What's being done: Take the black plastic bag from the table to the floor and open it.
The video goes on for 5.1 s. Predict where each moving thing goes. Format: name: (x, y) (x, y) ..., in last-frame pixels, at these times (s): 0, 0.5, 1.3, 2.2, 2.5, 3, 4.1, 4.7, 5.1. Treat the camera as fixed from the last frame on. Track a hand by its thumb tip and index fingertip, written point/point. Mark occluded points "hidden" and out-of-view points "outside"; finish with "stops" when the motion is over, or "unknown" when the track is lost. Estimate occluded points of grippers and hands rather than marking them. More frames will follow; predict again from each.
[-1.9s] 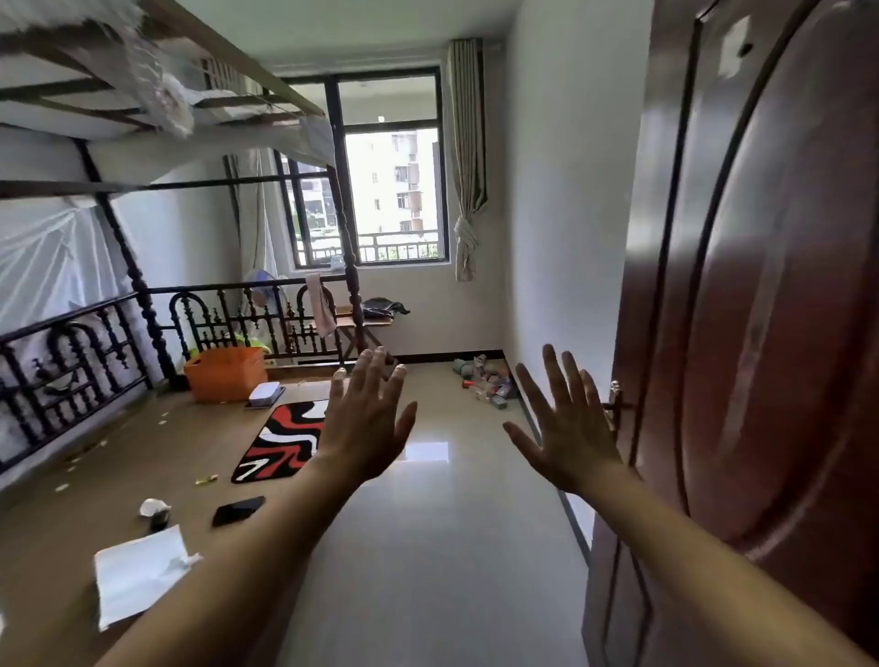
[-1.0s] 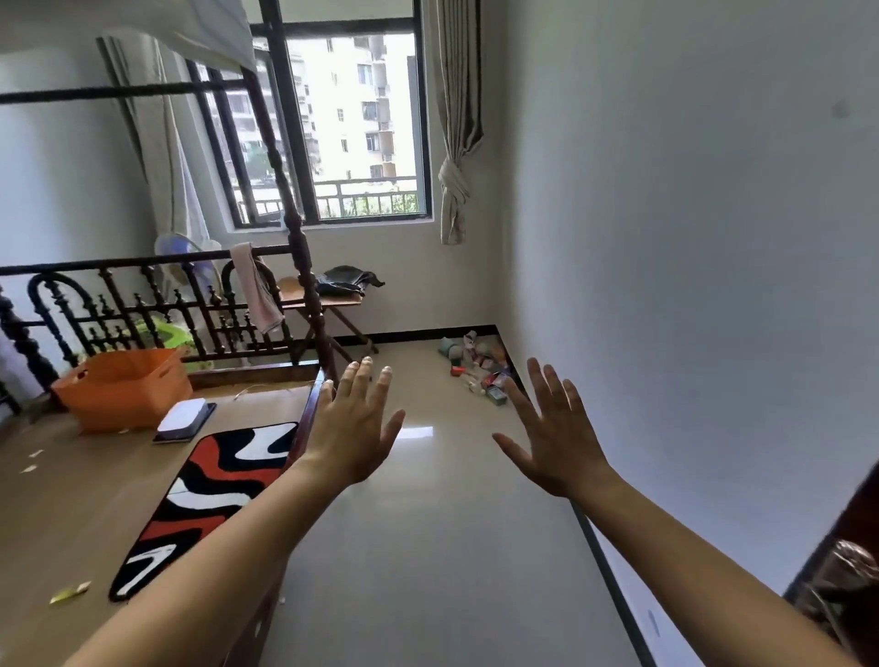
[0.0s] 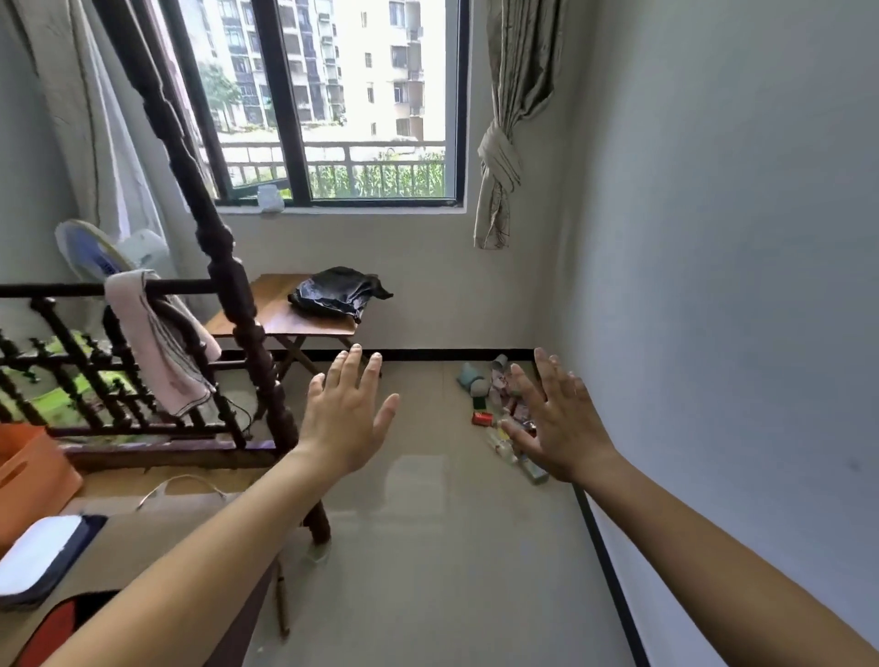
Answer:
black plastic bag: (335, 293) (335, 293) (335, 293) (335, 293) (337, 294) (370, 270) (444, 364) (445, 391) (447, 399)
left hand: (393, 395)/(372, 354) (413, 307)/(399, 287) (355, 255)/(345, 249) (347, 298)/(337, 297) (338, 310)/(338, 313) (360, 275)/(362, 277) (423, 349)/(421, 352) (433, 368)/(432, 370) (435, 372)/(434, 374)
right hand: (505, 420)/(519, 363) (488, 313)/(497, 285) (407, 260)/(408, 245) (366, 288)/(362, 282) (363, 297)/(364, 300) (393, 266)/(396, 269) (452, 371)/(458, 377) (462, 378)/(467, 385) (463, 378)/(468, 380)

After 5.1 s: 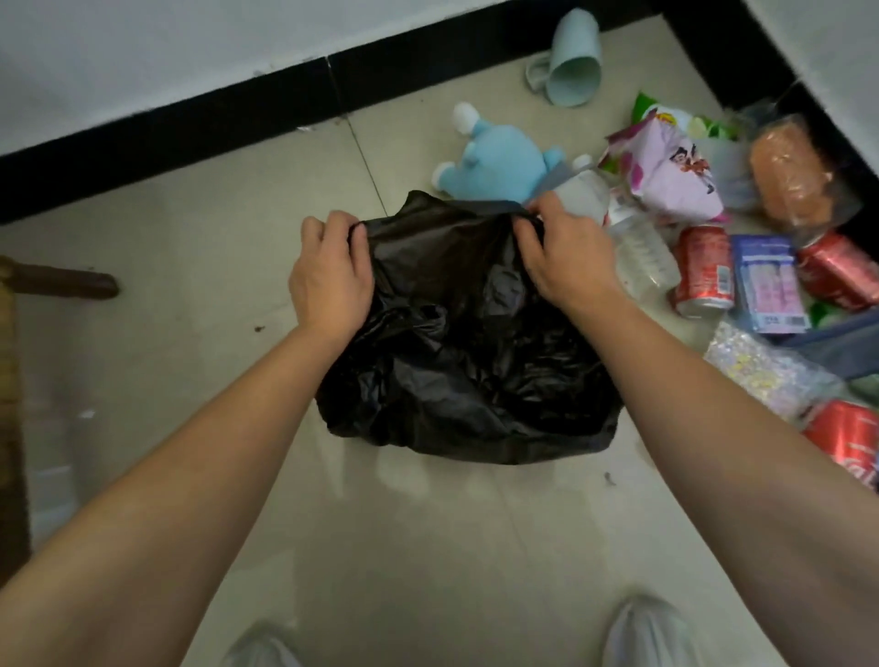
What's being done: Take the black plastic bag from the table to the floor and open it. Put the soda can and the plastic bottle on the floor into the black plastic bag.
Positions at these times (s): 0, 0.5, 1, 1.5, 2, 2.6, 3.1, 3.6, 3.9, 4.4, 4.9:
black plastic bag: (464, 337) (455, 328) (452, 366) (453, 383) (450, 316) (426, 325) (442, 320) (446, 353) (441, 343) (434, 365) (423, 356)
left hand: (358, 226)/(353, 233) (342, 229)/(338, 235) (383, 251)/(352, 224) (409, 447)/(409, 398) (372, 348)/(378, 348) (399, 352)/(378, 291) (404, 338)/(406, 318) (405, 351)/(386, 284) (427, 318)/(405, 258) (456, 368)/(449, 326) (639, 369)/(644, 329)
right hand: (519, 218)/(535, 215) (468, 272)/(469, 246) (560, 341)/(530, 305) (523, 386)/(510, 341) (579, 316)/(562, 307) (505, 332)/(519, 276) (467, 290)/(509, 218) (524, 425)/(499, 303) (507, 414)/(494, 293) (510, 373)/(529, 303) (695, 408)/(687, 357)

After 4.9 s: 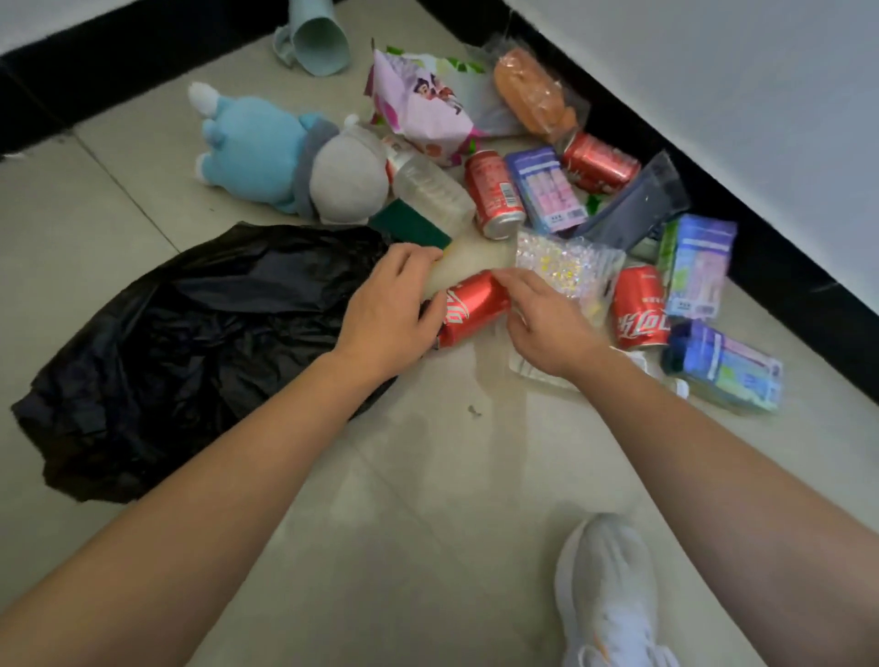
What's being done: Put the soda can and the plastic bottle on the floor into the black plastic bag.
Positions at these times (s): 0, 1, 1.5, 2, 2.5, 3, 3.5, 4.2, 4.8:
red soda can: (470, 305) (470, 297) (440, 234) (226, 304) (173, 364) (187, 349) (161, 349) stops
red soda can: (494, 194) (496, 198) (497, 204) (322, 159) (249, 321) (236, 323) (234, 313) stops
red soda can: (599, 164) (599, 164) (599, 164) (599, 164) (599, 164) (599, 164) (599, 164) (599, 164) (620, 169)
red soda can: (640, 307) (640, 307) (640, 307) (640, 307) (640, 307) (640, 307) (640, 307) (608, 268) (602, 266)
left hand: (442, 293)/(435, 254) (484, 319)/(451, 264) (471, 233)/(416, 192) (245, 284)/(199, 279) (190, 345)/(132, 342) (165, 341)/(142, 318) (384, 267)/(363, 232) (513, 289)/(508, 248) (617, 179)/(620, 140)
right hand: (514, 314)/(494, 271) (492, 224)/(518, 204) (489, 204)/(513, 222) (313, 195)/(319, 195) (231, 358)/(266, 322) (246, 342)/(264, 308) (461, 247)/(462, 219) (588, 267)/(636, 248) (585, 265)/(622, 240)

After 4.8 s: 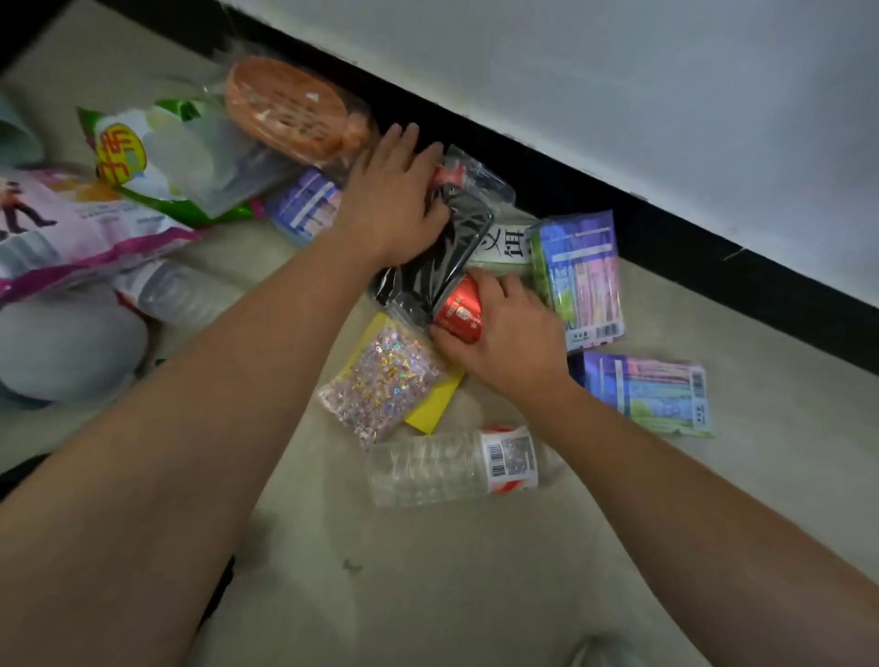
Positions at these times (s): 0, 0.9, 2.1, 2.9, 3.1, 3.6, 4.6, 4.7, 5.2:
black plastic bag: (21, 474) (21, 474) (21, 474) (70, 580) (68, 590) (38, 602) (11, 651) stops
red soda can: (446, 176) (298, 173) outside outside outside outside hidden hidden outside
red soda can: (464, 308) (460, 298) (81, 543) (24, 555) stops
clear plastic bottle: (176, 294) (176, 294) (176, 294) (176, 294) (176, 294) (176, 294) (176, 294) (176, 294) (175, 371)
left hand: (439, 199)/(429, 141) (322, 203)/(261, 163) outside outside outside outside (231, 381)/(198, 319) (255, 340)/(223, 276) (248, 450)/(247, 422)
right hand: (436, 324)/(477, 270) (429, 316)/(475, 265) outside/(94, 478) outside outside outside/(133, 634) (330, 364)/(345, 326) (330, 372)/(341, 334) (336, 391)/(347, 338)

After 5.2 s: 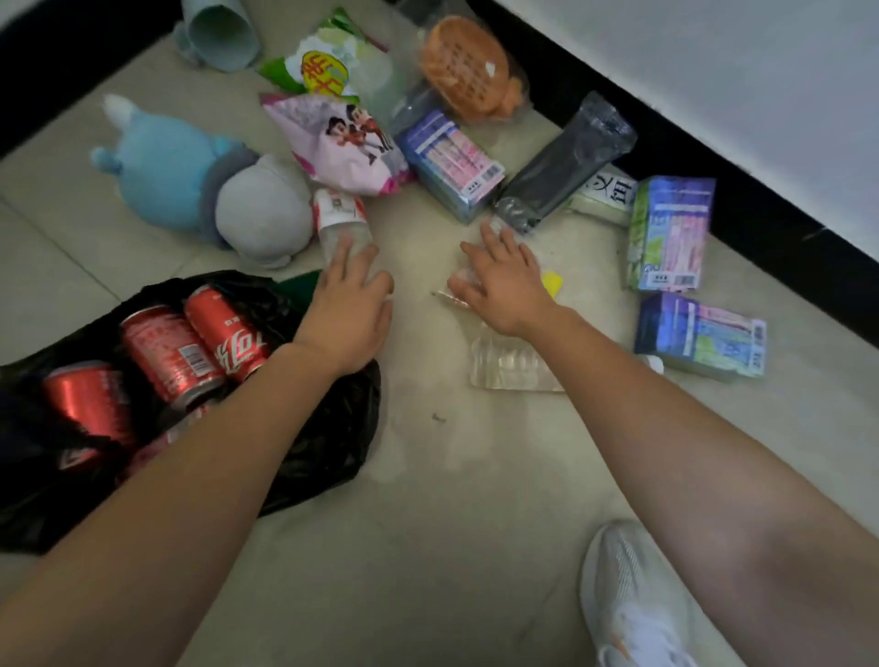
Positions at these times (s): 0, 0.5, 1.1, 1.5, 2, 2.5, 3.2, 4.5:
black plastic bag: (185, 406) (185, 406) (185, 406) (185, 406) (185, 406) (215, 423) (225, 404) (243, 396)
clear plastic bottle: (343, 231) (361, 295) (379, 307) (317, 293) (200, 447) (248, 451) (268, 390) (240, 397)
clear plastic bottle: (543, 366) (543, 366) (540, 353) (539, 362) (518, 386) stops
left hand: (387, 302)/(383, 286) (397, 346)/(378, 318) (401, 317)/(350, 277) (353, 321)/(276, 275) (241, 462)/(166, 417) (285, 458)/(226, 407) (301, 393)/(245, 356) outside
right hand: (455, 279)/(467, 244) (522, 327)/(615, 363) (493, 369)/(573, 313) (507, 362)/(565, 307) (397, 357)/(455, 313) (347, 322)/(347, 347) (346, 316)/(320, 337) (433, 288)/(424, 302)

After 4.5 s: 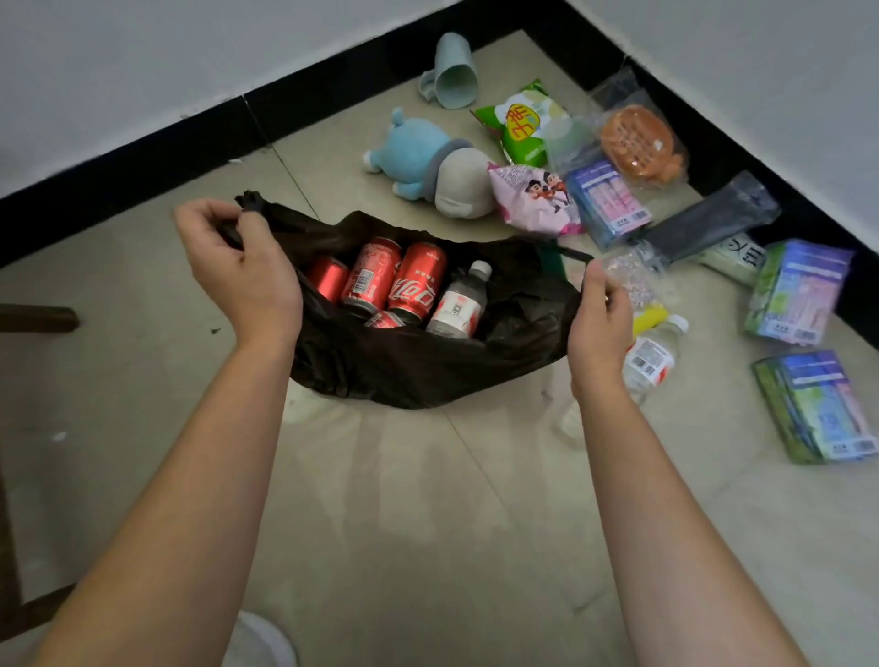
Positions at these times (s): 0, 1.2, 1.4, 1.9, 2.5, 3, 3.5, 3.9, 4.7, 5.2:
black plastic bag: (419, 316) (381, 304) (370, 327) (380, 334) (364, 309) (367, 302) (362, 314) (372, 319) (360, 317) (375, 313)
clear plastic bottle: (639, 369) (553, 159) (409, 262) (394, 344) (326, 303) (324, 294) (326, 314) (331, 300) (343, 313) (356, 337)
left hand: (252, 219)/(239, 209) (372, 298)/(351, 263) (330, 327)/(307, 298) (311, 338)/(296, 301) (243, 306)/(244, 305) (265, 270)/(258, 291) (234, 272)/(237, 319) (260, 304)/(256, 318) (232, 268)/(262, 302) (295, 208)/(254, 173)
right hand: (598, 264)/(579, 281) (524, 172)/(599, 124) (390, 262)/(422, 202) (376, 347)/(391, 286) (304, 299)/(347, 244) (304, 290)/(341, 242) (314, 312)/(363, 287) (315, 294)/(340, 251) (348, 362)/(347, 311) (375, 314)/(376, 280)

